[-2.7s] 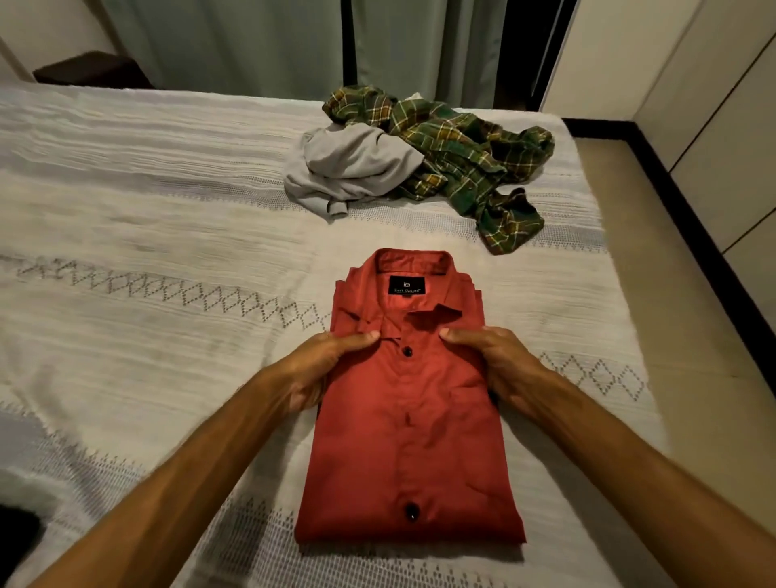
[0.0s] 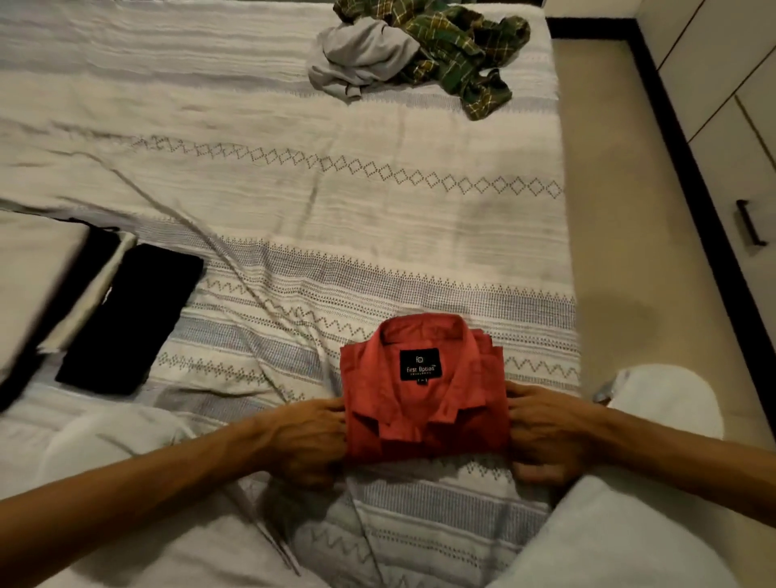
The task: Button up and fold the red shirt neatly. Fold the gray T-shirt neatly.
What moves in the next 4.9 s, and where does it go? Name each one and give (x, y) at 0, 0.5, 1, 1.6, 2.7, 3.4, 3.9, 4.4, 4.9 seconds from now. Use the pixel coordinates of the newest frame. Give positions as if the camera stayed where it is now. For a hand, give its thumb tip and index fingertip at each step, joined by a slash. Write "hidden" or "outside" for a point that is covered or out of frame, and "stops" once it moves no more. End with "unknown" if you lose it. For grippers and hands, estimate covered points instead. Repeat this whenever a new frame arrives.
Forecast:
red collared shirt: hidden (416, 394) (424, 404) (423, 403) (154, 137) (149, 171) stops

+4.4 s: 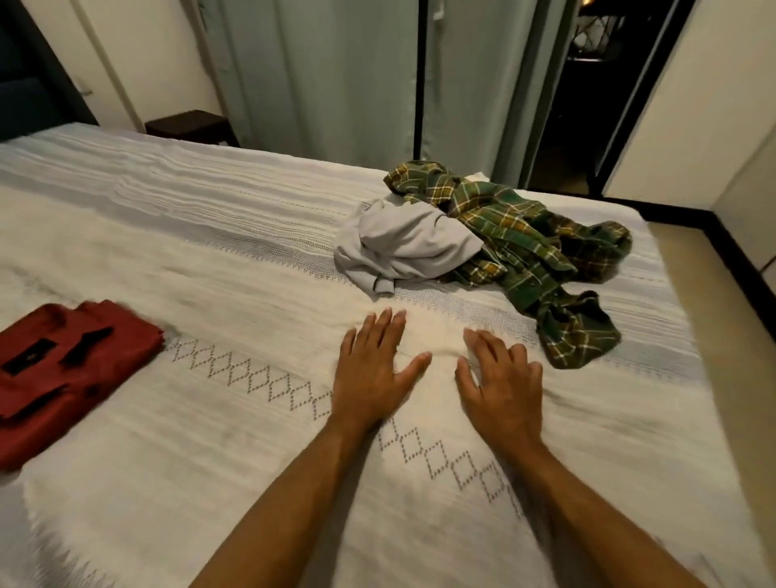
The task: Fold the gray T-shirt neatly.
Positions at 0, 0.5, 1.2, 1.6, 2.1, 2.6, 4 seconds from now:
gray T-shirt: (403, 245) (406, 236) outside hidden hidden hidden hidden
left hand: (424, 353)/(401, 310) (370, 271)/(379, 265) outside unknown
right hand: (462, 363)/(471, 332) (458, 322)/(461, 301) outside unknown

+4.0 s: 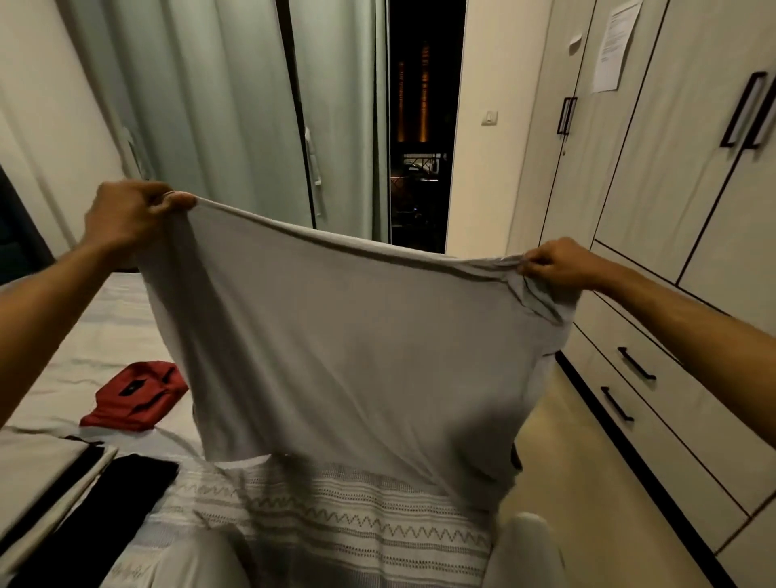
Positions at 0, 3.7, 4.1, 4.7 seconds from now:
gray T-shirt: (358, 352) (295, 310) (316, 443) (312, 419)
left hand: (194, 192)/(181, 206) (133, 360)/(135, 357) unknown
right hand: (523, 268)/(524, 276) (475, 314)/(477, 313) (494, 529)/(491, 527) (447, 459)/(458, 457)

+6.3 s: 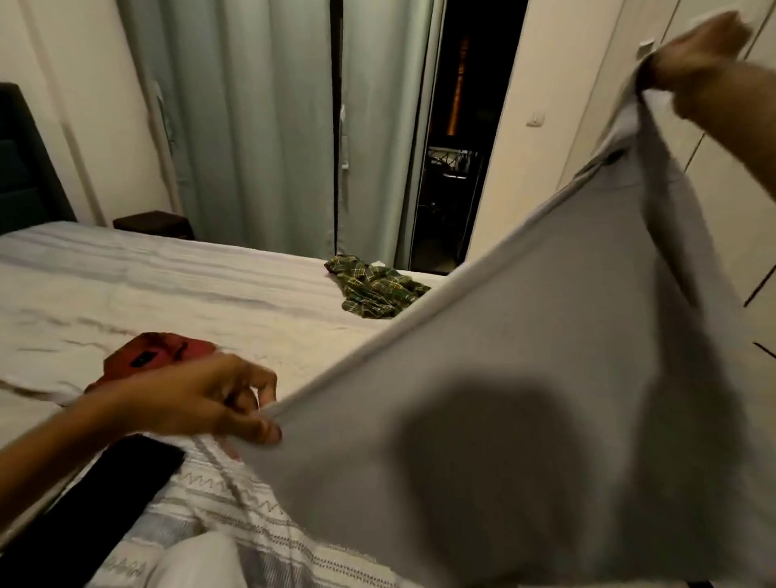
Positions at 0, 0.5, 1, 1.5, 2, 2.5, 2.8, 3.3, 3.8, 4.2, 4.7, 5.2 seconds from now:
gray T-shirt: (533, 406) (461, 419) (407, 429) (366, 436) (394, 349) (435, 284) (409, 327) (392, 171) (348, 309) (340, 452) (343, 489) (347, 516)

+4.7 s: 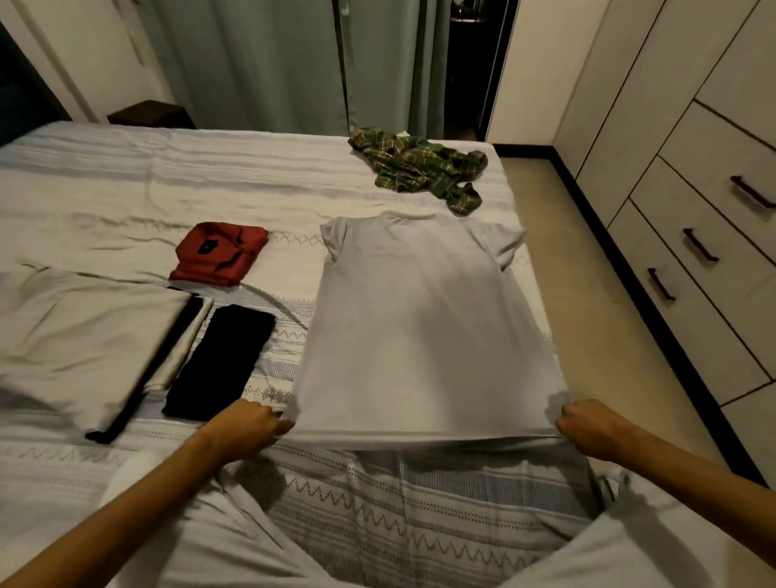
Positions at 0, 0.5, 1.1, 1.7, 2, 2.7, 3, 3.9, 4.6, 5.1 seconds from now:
gray T-shirt: (422, 325) (432, 341) (432, 283) (439, 249) (441, 242) (431, 266) (431, 266) (417, 261) (397, 262) (395, 260)
left hand: (272, 432)/(285, 419) (326, 418)/(307, 410) (461, 258)/(454, 238) (467, 248)/(460, 229) (467, 249)/(460, 229) (469, 246)/(462, 227) (470, 246)/(462, 227) (326, 220)/(324, 213) (321, 213)/(317, 220) (315, 228)/(314, 231)
right hand: (573, 430)/(569, 426) (561, 400)/(565, 402) (505, 246)/(515, 250) (521, 235)/(518, 238) (538, 215)/(536, 228) (548, 233)/(544, 248) (536, 240)/(534, 247) (391, 216)/(388, 212) (351, 226)/(351, 224) (342, 221)/(340, 222)

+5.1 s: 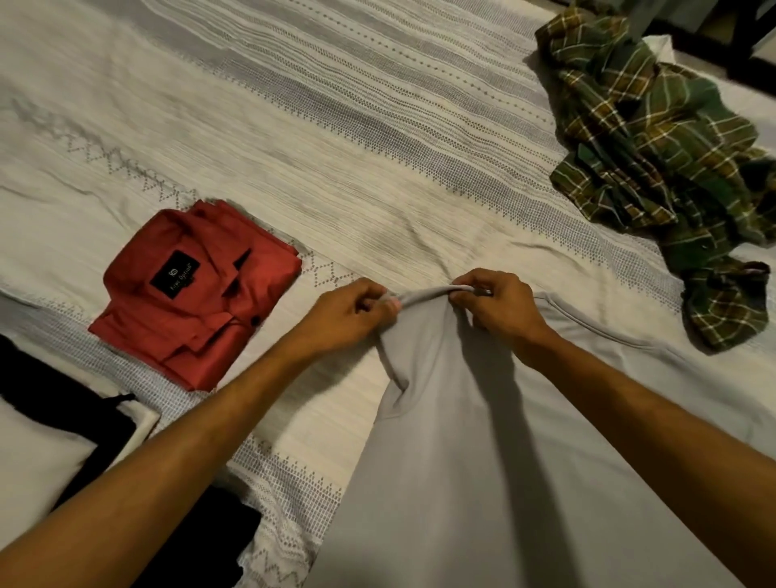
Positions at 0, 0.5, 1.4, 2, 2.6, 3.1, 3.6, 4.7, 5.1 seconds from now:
gray T-shirt: (533, 473) (538, 474) (542, 480) (535, 478) (520, 472) (499, 463) (512, 470) (511, 454) (515, 456)
left hand: (395, 308)/(392, 306) (422, 270)/(406, 292) (409, 265)/(391, 291) (377, 322)/(379, 304) (351, 313)/(322, 275) (342, 316)/(311, 282) (356, 353)/(364, 339) (368, 330)/(336, 280) (369, 349)/(377, 346)
right hand: (456, 293)/(452, 289) (455, 296)/(453, 292) (453, 295)/(453, 292) (451, 294)/(454, 293) (395, 306)/(369, 267) (367, 309)/(353, 310) (382, 297)/(396, 284) (365, 284)/(345, 294) (392, 275)/(380, 281)

